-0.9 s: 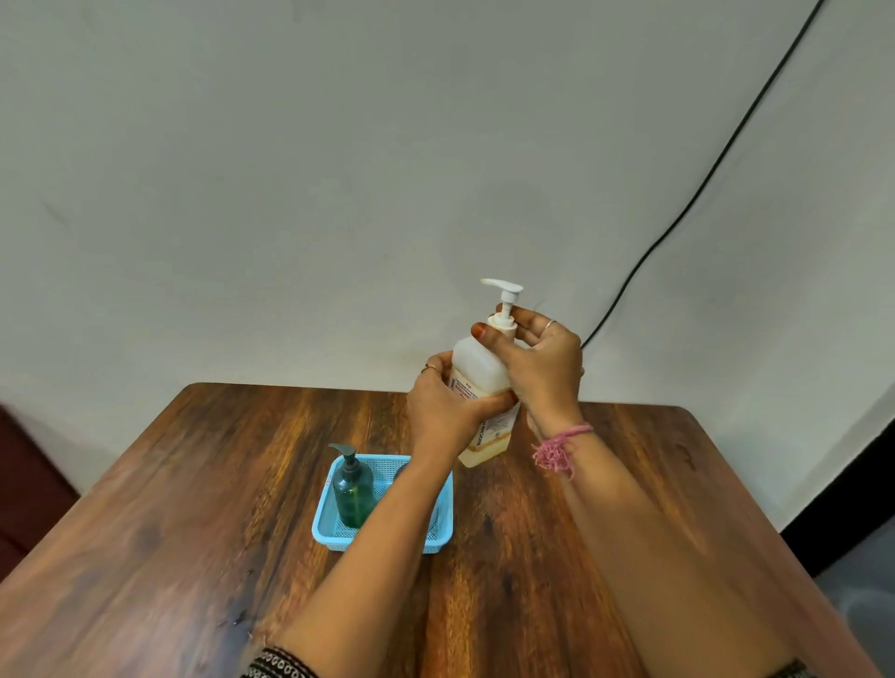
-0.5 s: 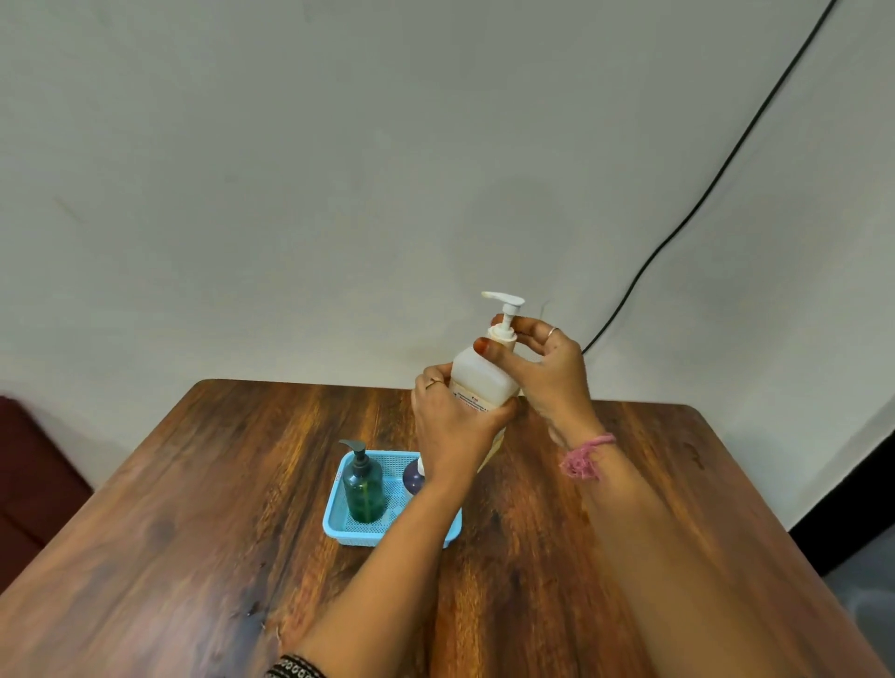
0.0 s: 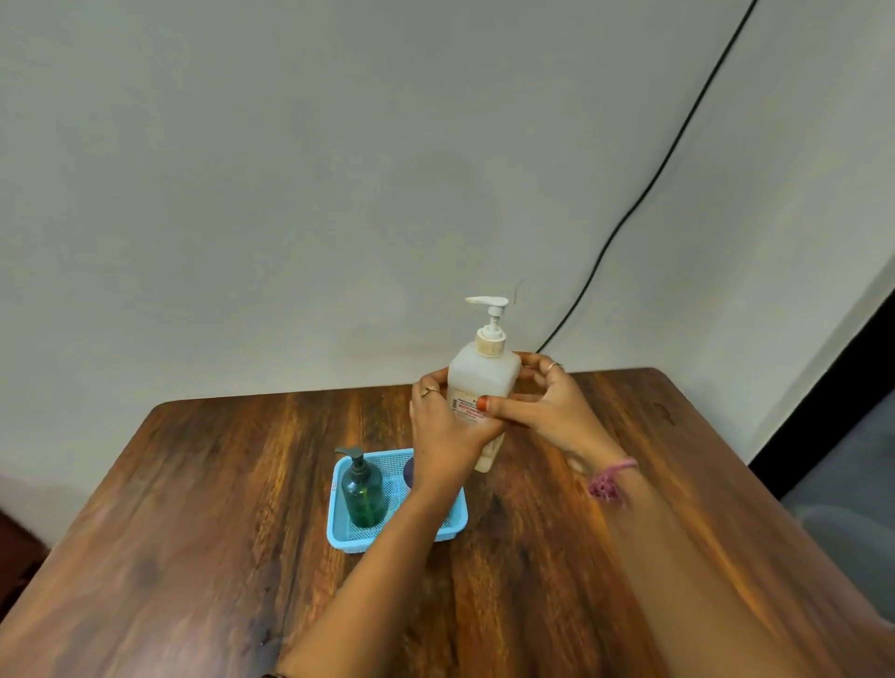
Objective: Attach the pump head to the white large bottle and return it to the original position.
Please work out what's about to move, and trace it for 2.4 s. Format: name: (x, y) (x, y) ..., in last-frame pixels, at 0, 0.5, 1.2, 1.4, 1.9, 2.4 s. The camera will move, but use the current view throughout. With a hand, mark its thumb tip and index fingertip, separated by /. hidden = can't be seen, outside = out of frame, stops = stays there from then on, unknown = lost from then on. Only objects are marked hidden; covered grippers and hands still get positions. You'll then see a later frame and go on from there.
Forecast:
large white pump bottle: (481, 394) (536, 411) (674, 375) (676, 367) (672, 380) (671, 379)
left hand: (507, 415)/(454, 373) (518, 421)/(505, 393) (669, 383)/(646, 373) (671, 377)/(652, 368) (668, 387)/(648, 380) (669, 388)/(648, 379)
right hand: (480, 403)/(507, 357) (545, 429)/(561, 379) (686, 381)/(684, 350) (690, 374)/(686, 347) (683, 385)/(679, 363) (681, 385)/(679, 361)

